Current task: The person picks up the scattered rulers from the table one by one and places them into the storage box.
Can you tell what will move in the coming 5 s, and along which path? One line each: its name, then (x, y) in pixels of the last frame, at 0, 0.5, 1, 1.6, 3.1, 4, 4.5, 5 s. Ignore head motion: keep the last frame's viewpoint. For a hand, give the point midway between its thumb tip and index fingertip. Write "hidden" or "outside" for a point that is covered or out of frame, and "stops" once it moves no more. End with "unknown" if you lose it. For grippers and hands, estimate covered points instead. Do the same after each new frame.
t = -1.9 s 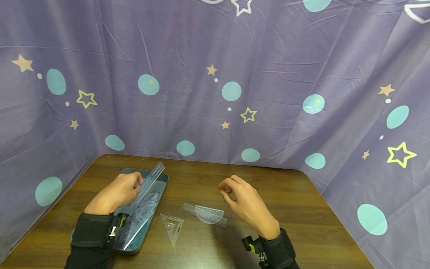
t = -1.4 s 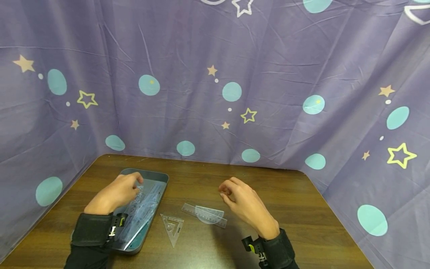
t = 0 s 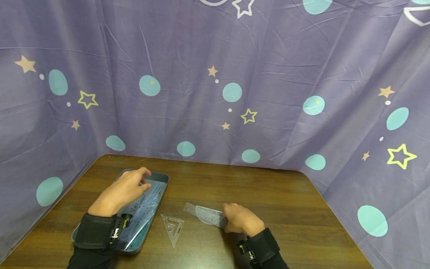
short clear ruler: (206, 215) (205, 214) (206, 211) (205, 197) (175, 177) (135, 202) stops
left hand: (154, 182) (157, 183) (164, 185) (190, 193) (172, 182) (144, 178) (147, 178) (155, 177)
right hand: (230, 227) (233, 220) (233, 206) (225, 194) (224, 192) (224, 193) (223, 195) (225, 200)

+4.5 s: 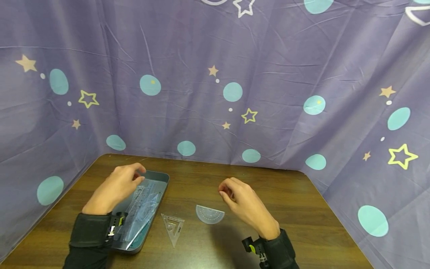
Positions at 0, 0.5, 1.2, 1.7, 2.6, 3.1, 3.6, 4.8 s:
clear semicircular protractor: (210, 215) (210, 215) (209, 215) (210, 215) (212, 211) (200, 206) (197, 207) (153, 185)
left hand: (148, 177) (156, 177) (162, 179) (162, 179) (177, 185) (193, 195) (201, 204) (155, 184)
right hand: (224, 194) (226, 200) (217, 218) (219, 220) (221, 203) (213, 196) (208, 197) (223, 187)

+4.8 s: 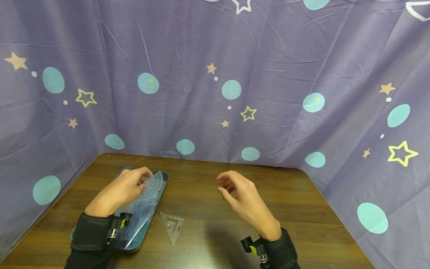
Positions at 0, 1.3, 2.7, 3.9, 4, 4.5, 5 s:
clear semicircular protractor: (152, 185) (137, 217) (137, 217) (137, 217) (137, 217) (137, 217) hidden
clear triangular set square: (172, 226) (172, 226) (220, 214) (221, 218) (222, 215) (223, 215) (216, 208)
left hand: (153, 183) (148, 183) (153, 184) (155, 185) (155, 185) (162, 187) (183, 190)
right hand: (222, 186) (190, 217) (222, 232) (228, 221) (228, 219) (229, 208) (225, 202)

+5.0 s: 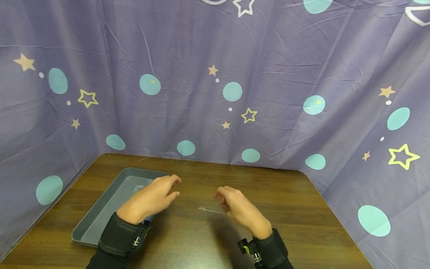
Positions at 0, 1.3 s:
clear triangular set square: (216, 209) (206, 201)
left hand: (184, 190) (206, 199)

